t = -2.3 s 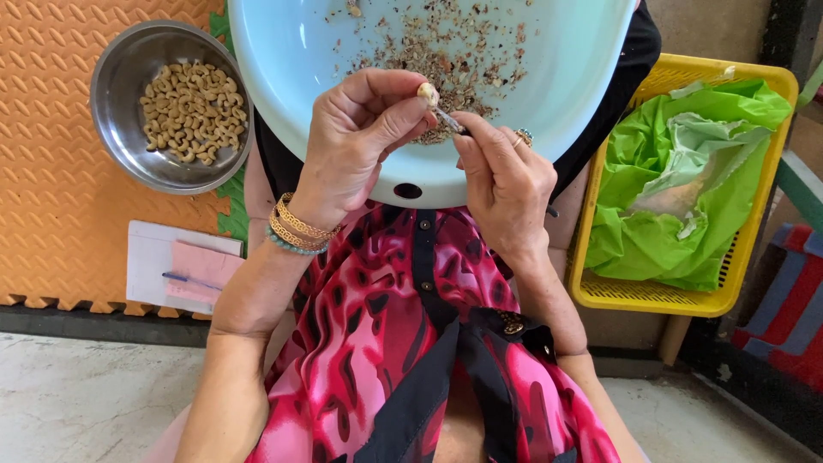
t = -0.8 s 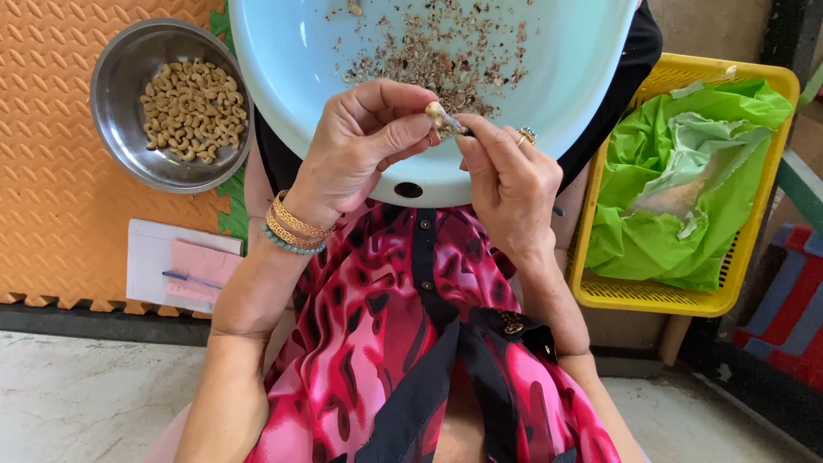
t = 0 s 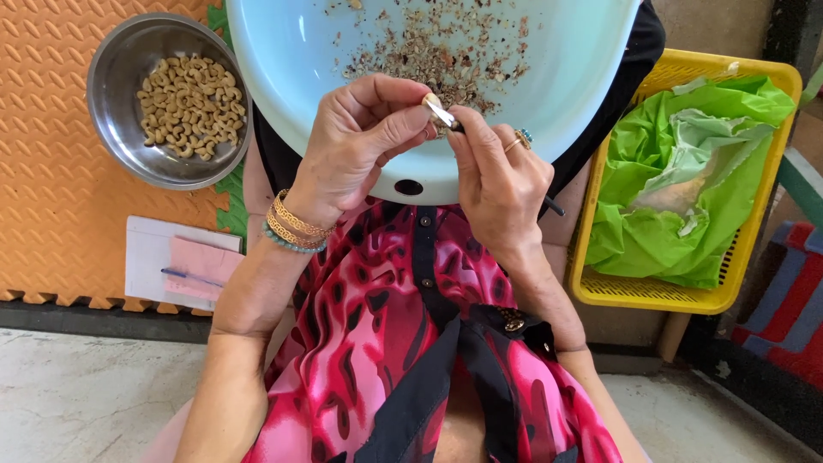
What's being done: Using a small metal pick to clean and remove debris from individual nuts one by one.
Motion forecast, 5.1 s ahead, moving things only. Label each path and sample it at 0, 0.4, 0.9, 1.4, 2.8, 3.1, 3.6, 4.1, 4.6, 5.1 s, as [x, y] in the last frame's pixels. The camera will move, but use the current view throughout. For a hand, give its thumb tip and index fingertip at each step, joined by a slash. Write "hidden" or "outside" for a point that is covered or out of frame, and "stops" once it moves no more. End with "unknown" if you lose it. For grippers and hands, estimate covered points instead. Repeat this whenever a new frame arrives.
small metal pick with black handle: [454, 123] [469, 111] [466, 118] [458, 124] [458, 126] [456, 122] [453, 125] [463, 123] [455, 127] [448, 121]
left hand: [423, 116]/[425, 95] [428, 122]/[431, 92] [423, 105]/[423, 83] [426, 104]/[418, 86] [431, 112]/[424, 89] [432, 114]/[428, 85] [426, 118]/[418, 87] [430, 125]/[425, 103] [429, 123]/[420, 100] [422, 118]/[409, 100]
right hand: [455, 132]/[461, 109] [470, 121]/[465, 98] [471, 129]/[465, 105] [460, 135]/[459, 110] [460, 134]/[450, 108] [459, 133]/[455, 104] [455, 134]/[455, 108] [466, 130]/[462, 106] [459, 135]/[458, 112] [449, 131]/[449, 105]

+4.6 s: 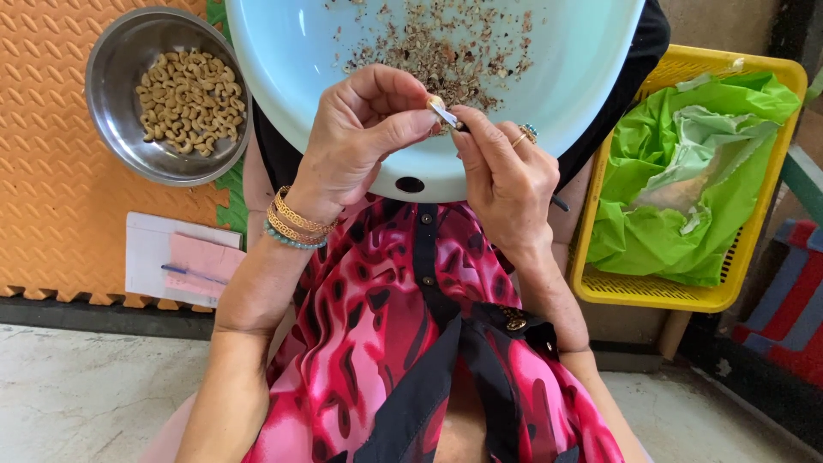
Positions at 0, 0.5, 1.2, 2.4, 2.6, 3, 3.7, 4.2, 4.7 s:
small metal pick with black handle: [458, 125] [450, 118] [462, 125] [464, 126] [460, 129] [464, 131] [476, 124] [464, 134] [474, 119]
pale cashew nut: [435, 105] [426, 100] [427, 92] [434, 105] [433, 100] [432, 102] [444, 126] [439, 117] [437, 109]
left hand: [431, 120]/[422, 96] [424, 115]/[411, 97] [416, 106]/[419, 76] [424, 116]/[426, 81] [421, 113]/[425, 86] [420, 112]/[420, 79] [433, 135]/[432, 101] [428, 124]/[426, 91] [432, 125]/[439, 89]
right hand: [461, 133]/[460, 109] [451, 128]/[452, 101] [462, 134]/[458, 108] [467, 135]/[466, 111] [464, 138]/[461, 113] [465, 138]/[464, 114] [479, 134]/[470, 112] [467, 141]/[467, 118] [479, 129]/[472, 107]

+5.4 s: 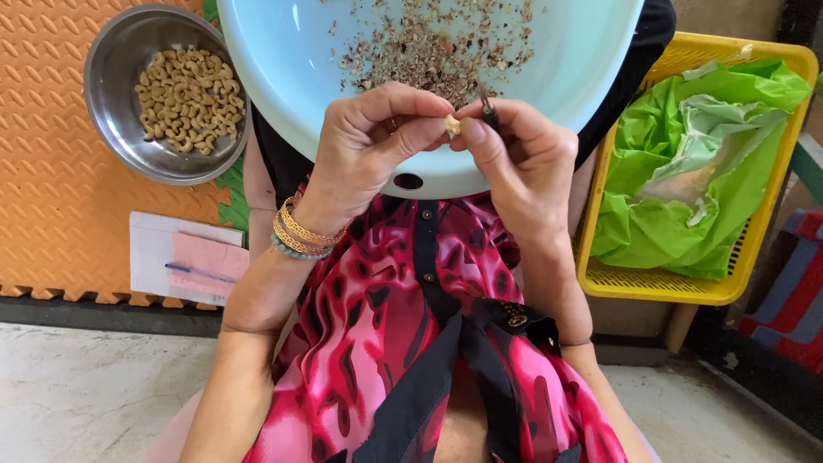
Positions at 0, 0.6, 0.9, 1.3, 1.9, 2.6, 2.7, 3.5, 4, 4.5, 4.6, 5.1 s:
small metal pick with black handle: [489, 113] [494, 108] [468, 132] [463, 130] [477, 99] [437, 114] [408, 112] [552, 89] [555, 91] [503, 82] [492, 84] [484, 92]
pale cashew nut: [451, 126] [449, 121] [440, 105] [437, 103] [435, 116] [326, 118] [338, 120] hidden hidden hidden hidden hidden
cashew nut with brown skin patches: hidden hidden hidden hidden hidden hidden hidden hidden hidden [443, 13] [445, 30] [456, 43]
left hand: [442, 128]/[446, 109] [449, 135]/[441, 102] [437, 116]/[408, 86] [435, 114]/[407, 100] [433, 127]/[405, 108] [323, 123]/[301, 118] [338, 132]/[326, 123] unknown
right hand: [465, 124]/[461, 114] [469, 119]/[463, 107] [475, 143]/[460, 119] [466, 141]/[458, 116] [477, 113]/[480, 83] [417, 133]/[414, 104] [387, 138]/[382, 105] [537, 107]/[522, 89] [539, 107]/[525, 90] [494, 95]/[489, 70] [486, 94]/[488, 67] [483, 103]/[487, 73]

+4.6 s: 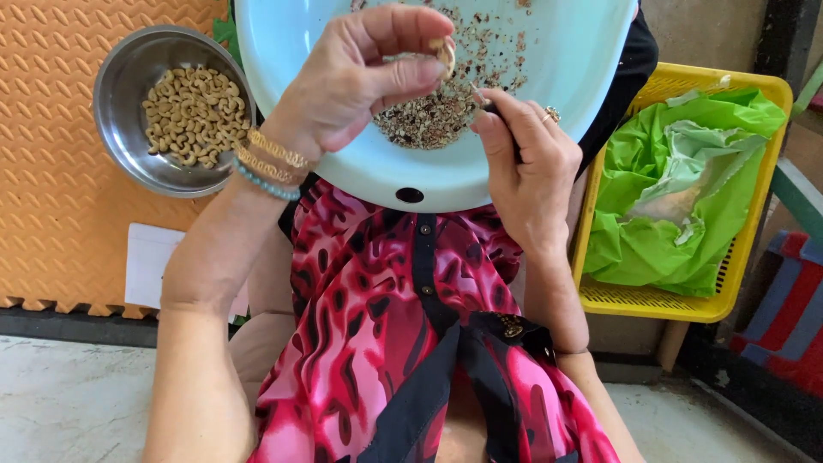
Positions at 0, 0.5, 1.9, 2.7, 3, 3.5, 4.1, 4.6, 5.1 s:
small metal pick with black handle: [489, 107] [481, 115] [481, 114] [475, 123] [473, 121] [459, 116] [459, 116] [458, 114] [466, 120]
cashew nut with brown skin patches: [446, 58] [456, 70] [454, 97] [446, 91] [446, 93] [434, 101] [433, 97] [443, 106] [448, 113]
left hand: [439, 74]/[448, 33] [442, 82]/[454, 43] [444, 107]/[456, 76] [433, 96]/[440, 73] [434, 98]/[442, 75] [426, 108]/[424, 86] [430, 107]/[438, 82] [440, 134]/[450, 78] [439, 133]/[452, 99]
right hand: [483, 116]/[485, 92] [480, 124]/[484, 97] [480, 123]/[480, 98] [474, 134]/[477, 106] [473, 132]/[475, 105] [461, 127]/[463, 101] [459, 124]/[454, 103] [459, 125]/[453, 101] [468, 130]/[457, 108]

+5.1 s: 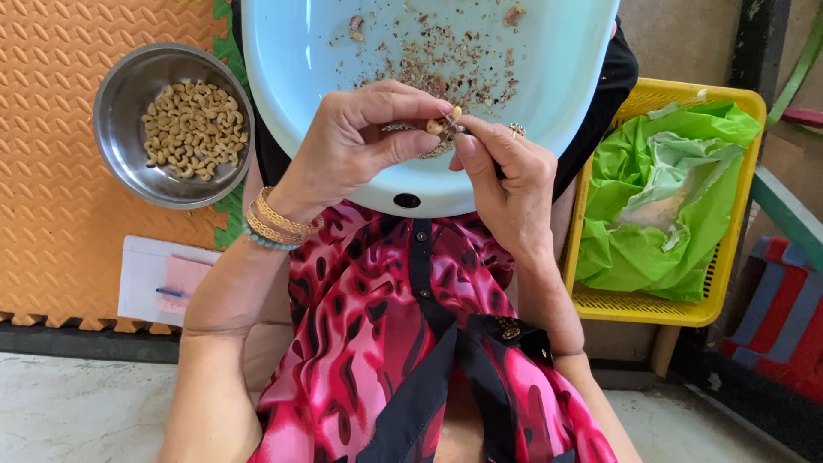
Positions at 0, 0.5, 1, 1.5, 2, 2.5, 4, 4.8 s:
small metal pick with black handle: [460, 129] [457, 136] [456, 144] [448, 150] [442, 146] [441, 143] [445, 124] [450, 124]
cashew nut with brown skin patches: [444, 122] [442, 131] [433, 122] [432, 124] [427, 125] [425, 125] [424, 116] [422, 119]
left hand: [435, 140]/[447, 109] [434, 154]/[443, 107] [432, 145]/[443, 101] [428, 149]/[436, 106] [424, 150]/[429, 110] [421, 150]/[428, 111] [419, 137]/[430, 97] [417, 140]/[428, 100]
right hand: [462, 138]/[451, 117] [460, 145]/[445, 127] [459, 152]/[446, 134] [449, 155]/[442, 136] [442, 151]/[440, 132] [439, 149]/[437, 126] [449, 133]/[442, 115] [456, 131]/[447, 120]

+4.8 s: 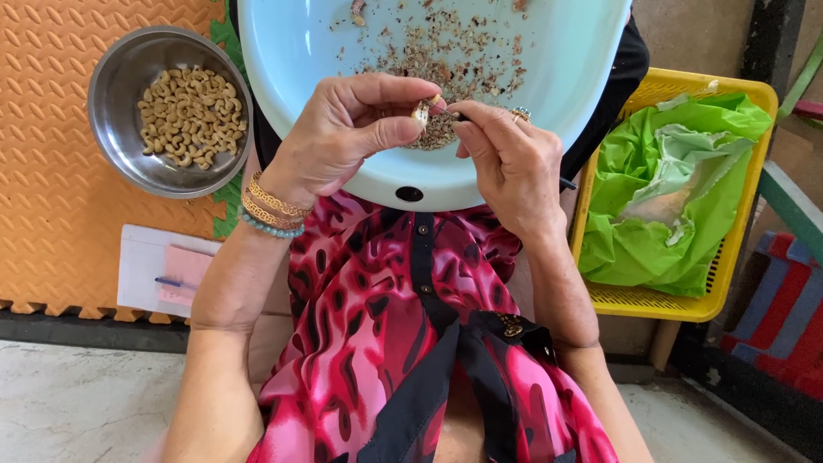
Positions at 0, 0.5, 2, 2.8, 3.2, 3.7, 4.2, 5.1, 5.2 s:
small metal pick with black handle: [455, 116] [456, 112] [454, 117] [449, 126] [455, 124] [445, 132] stops
right hand: [461, 123]/[452, 111] [460, 121]/[456, 103] [457, 124]/[451, 105] [452, 132]/[450, 114] [455, 132]/[455, 110] [450, 136]/[447, 116] [444, 132]/[443, 112] [451, 140]/[448, 116] [450, 139]/[449, 117]

